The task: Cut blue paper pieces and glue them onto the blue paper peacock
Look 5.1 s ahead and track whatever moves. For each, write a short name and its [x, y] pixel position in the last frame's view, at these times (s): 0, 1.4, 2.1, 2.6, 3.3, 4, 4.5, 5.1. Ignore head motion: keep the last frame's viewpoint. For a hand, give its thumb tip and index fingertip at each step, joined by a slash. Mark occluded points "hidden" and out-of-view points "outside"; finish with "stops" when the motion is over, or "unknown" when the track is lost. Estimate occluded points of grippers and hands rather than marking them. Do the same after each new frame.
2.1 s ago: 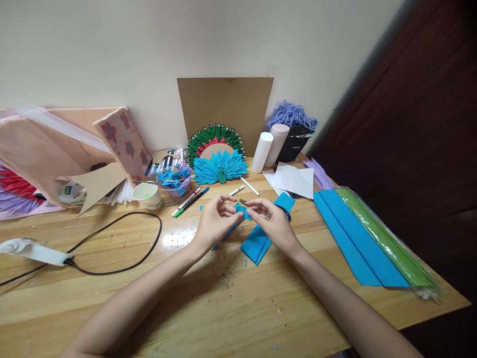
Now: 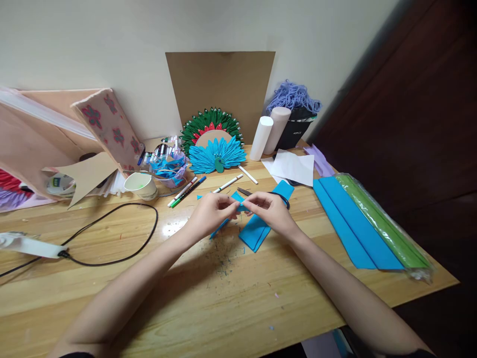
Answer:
right hand: [244, 204]/[243, 205] [242, 209]/[244, 212] [243, 206]/[243, 208] [244, 204]/[247, 207] [249, 213]/[245, 213] [246, 207]/[244, 207] stops

